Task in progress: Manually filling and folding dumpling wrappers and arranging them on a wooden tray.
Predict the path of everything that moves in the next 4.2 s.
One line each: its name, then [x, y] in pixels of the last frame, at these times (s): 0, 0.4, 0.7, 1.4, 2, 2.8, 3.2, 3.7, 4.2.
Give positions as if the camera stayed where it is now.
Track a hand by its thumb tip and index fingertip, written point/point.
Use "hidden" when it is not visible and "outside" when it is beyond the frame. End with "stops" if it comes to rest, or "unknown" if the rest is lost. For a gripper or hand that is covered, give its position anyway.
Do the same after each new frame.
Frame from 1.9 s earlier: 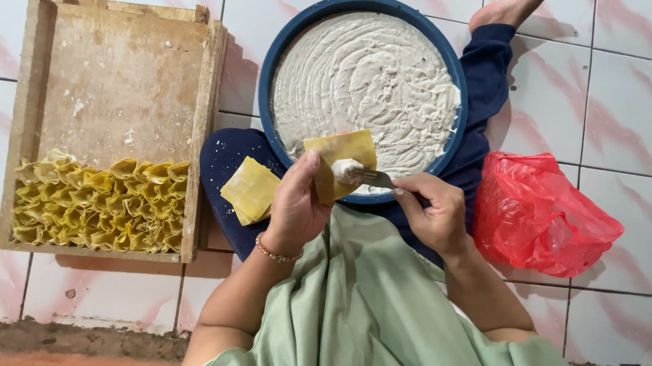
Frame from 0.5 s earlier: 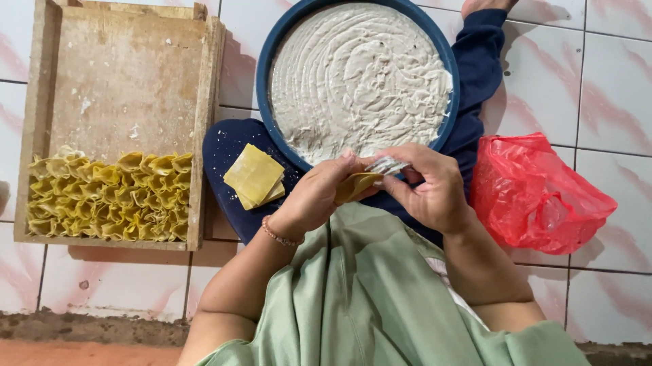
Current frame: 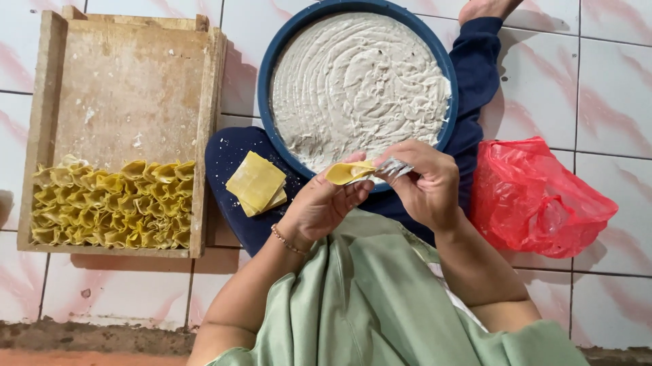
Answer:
metal fork: [393, 169] [383, 187] [372, 188] [350, 191] [387, 149] [369, 153] [376, 161] [384, 142] [372, 150]
yellow dumpling wrapper: [351, 173] [356, 184] [352, 180] [338, 178] [354, 179] [357, 164] [355, 165] [321, 163] [176, 157]
left hand: [344, 175]/[361, 157] [356, 178]/[361, 162] [359, 176]/[358, 162] [344, 176]/[346, 162] [346, 176]/[349, 162] [349, 178]/[349, 155] [346, 182]/[339, 152] [326, 169]/[319, 151] [178, 154]/[177, 154]
right hand: [373, 164]/[377, 163] [368, 170]/[366, 178] [365, 170]/[359, 174] [352, 168]/[341, 174] [372, 165]/[369, 163] [361, 158]/[364, 170] [362, 160]/[363, 167] [371, 154]/[365, 151] [364, 163]/[360, 160]

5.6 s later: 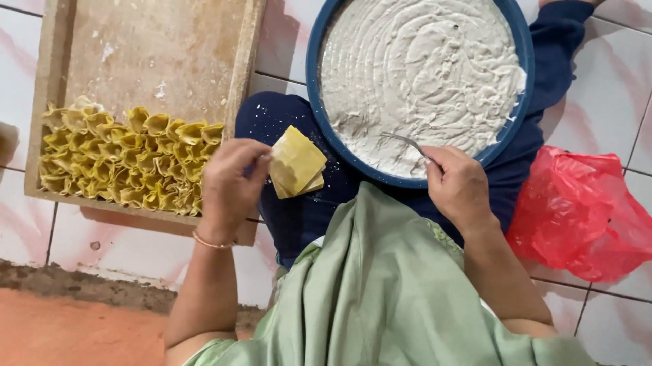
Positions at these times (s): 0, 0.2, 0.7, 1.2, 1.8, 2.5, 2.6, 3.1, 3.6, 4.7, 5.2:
metal fork: [416, 146] [426, 158] [424, 165] [418, 161] [409, 160] [409, 153] [413, 147] [400, 148] [404, 153] [430, 168] [430, 176]
yellow dumpling wrapper: [296, 159] [296, 159] [300, 160] [277, 149] [295, 155] [319, 144] [334, 139] [382, 141] [372, 136] [381, 142] [407, 155]
left hand: [269, 156]/[273, 151] [316, 174]/[309, 163] [286, 154]/[284, 158] [247, 144]/[255, 129] [283, 152]/[288, 135] [302, 134]/[314, 119] [314, 128]/[326, 117] [358, 123]/[378, 118] [350, 118]/[368, 113] [356, 121]/[377, 124] [386, 131]/[411, 140]
right hand: [430, 160]/[422, 149] [434, 165]/[427, 155] [437, 171]/[432, 172] [433, 174]/[432, 172] [423, 168]/[417, 164] [428, 163]/[419, 156] [432, 162]/[424, 152] [417, 164]/[418, 157] [426, 165]/[427, 161] [431, 167]/[440, 166] [432, 159]/[426, 161]

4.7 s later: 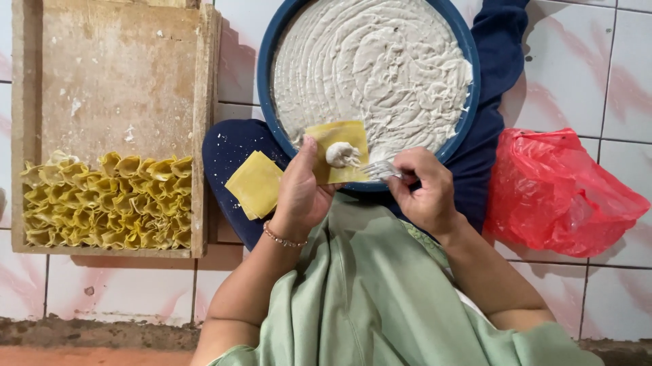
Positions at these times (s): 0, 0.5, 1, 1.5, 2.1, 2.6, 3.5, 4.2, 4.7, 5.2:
metal fork: [385, 171] [378, 180] [389, 173] [390, 167] [389, 180] [377, 185] [397, 153] [399, 152] [393, 153] [387, 159]
yellow dumpling wrapper: [338, 153] [357, 162] [356, 179] [360, 183] [360, 182] [354, 180] [356, 178] [363, 175] [371, 164] [366, 166]
left hand: [307, 137]/[330, 136] [332, 142]/[360, 147] [353, 152]/[385, 161] [339, 145]/[379, 149] [362, 179]/[371, 160] [359, 178]/[360, 161] [347, 174]/[355, 162] [357, 177]/[356, 162] [362, 184]/[363, 157] [365, 189]/[359, 157]
right hand: [386, 169]/[394, 168] [377, 163]/[371, 166] [372, 164]/[375, 169] [370, 174]/[378, 173] [364, 171]/[368, 178] [367, 172]/[366, 179] [381, 157]/[379, 153] [386, 165]/[382, 166] [377, 165]/[374, 153] [379, 156]/[374, 163]

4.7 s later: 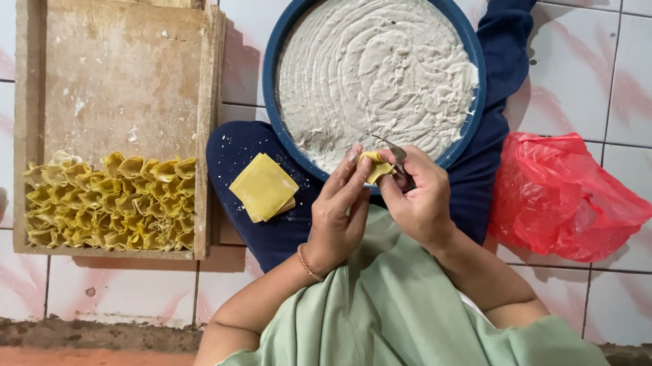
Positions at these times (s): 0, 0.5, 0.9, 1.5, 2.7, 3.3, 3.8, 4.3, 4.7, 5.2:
metal fork: [397, 156] [392, 162] [390, 165] [392, 152] [385, 154] [386, 155] [378, 157] [371, 167] [376, 169] [360, 178]
yellow dumpling wrapper: [376, 167] [371, 169] [345, 169] [223, 160] [76, 155] [106, 161] [97, 166] stops
left hand: [367, 187]/[368, 159] [369, 192]/[364, 159] [347, 178]/[335, 148] [228, 157]/[220, 158] [75, 164]/[75, 165] [106, 168]/[102, 165] [163, 162]/[162, 156] [289, 197]/[284, 194] [292, 196]/[286, 195] [239, 173]/[246, 176]
right hand: [381, 167]/[379, 155] [384, 159]/[379, 166] [379, 162]/[373, 158] [383, 164]/[376, 158] [378, 166]/[372, 159] [378, 165]/[374, 162] [389, 170]/[383, 160] [384, 173]/[377, 167] [388, 179]/[383, 174] [375, 183]/[368, 180]

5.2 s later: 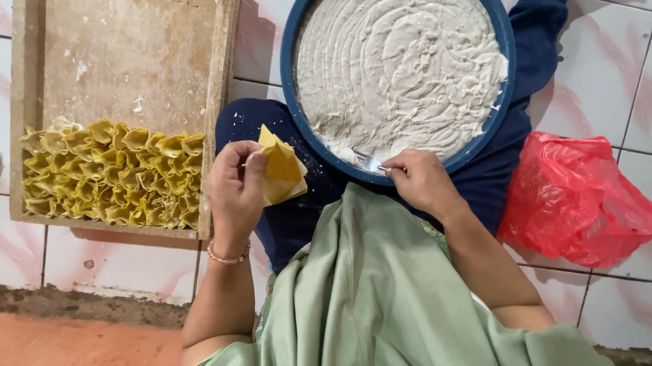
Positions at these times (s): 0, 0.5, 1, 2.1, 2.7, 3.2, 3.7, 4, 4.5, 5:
metal fork: [374, 164] [365, 159] [375, 139] [406, 143] [394, 168] [392, 173] [403, 163] [398, 179] [396, 180] [391, 182]
yellow dumpling wrapper: [277, 163] [259, 180] [331, 136] [336, 134] [367, 166] [363, 178] [366, 164] [373, 173] stops
left hand: [254, 149]/[261, 152] [226, 163]/[237, 162] [311, 120]/[322, 116] [304, 119]/[327, 112] [358, 144]/[378, 157] [368, 138]/[399, 147] [364, 162]/[378, 148] [373, 165]/[379, 149] [374, 166]/[376, 153] [369, 166]/[371, 153]
right hand: [389, 170]/[383, 167] [376, 164]/[368, 161] [390, 152]/[385, 145] [408, 152]/[412, 150] [387, 154]/[389, 158] [388, 164]/[389, 164] [389, 162]/[391, 158] [384, 164]/[387, 172] [382, 163]/[380, 170] [378, 164]/[377, 171]

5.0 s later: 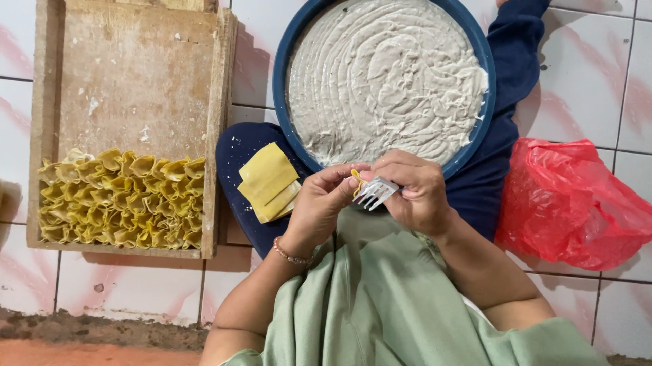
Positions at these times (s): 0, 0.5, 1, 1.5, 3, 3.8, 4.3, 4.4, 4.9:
metal fork: [377, 192] [408, 168] [401, 156] [395, 158] [386, 150] [377, 158] stops
yellow dumpling wrapper: [357, 183] [360, 184] [369, 183] [372, 172] [151, 152] [103, 151] hidden hidden hidden
left hand: [358, 178]/[361, 166] [350, 179]/[359, 168] [362, 184]/[363, 169] [363, 178]/[362, 158] [153, 149]/[150, 152] [101, 158]/[101, 156] [88, 158]/[91, 154] [48, 162]/[56, 152] [83, 175]/[75, 153]
right hand: [363, 175]/[362, 182] [392, 174]/[384, 174] [392, 166]/[386, 180] [374, 175]/[378, 163] [376, 162]/[375, 160] [368, 167]/[366, 166] [374, 164]/[373, 163] stops

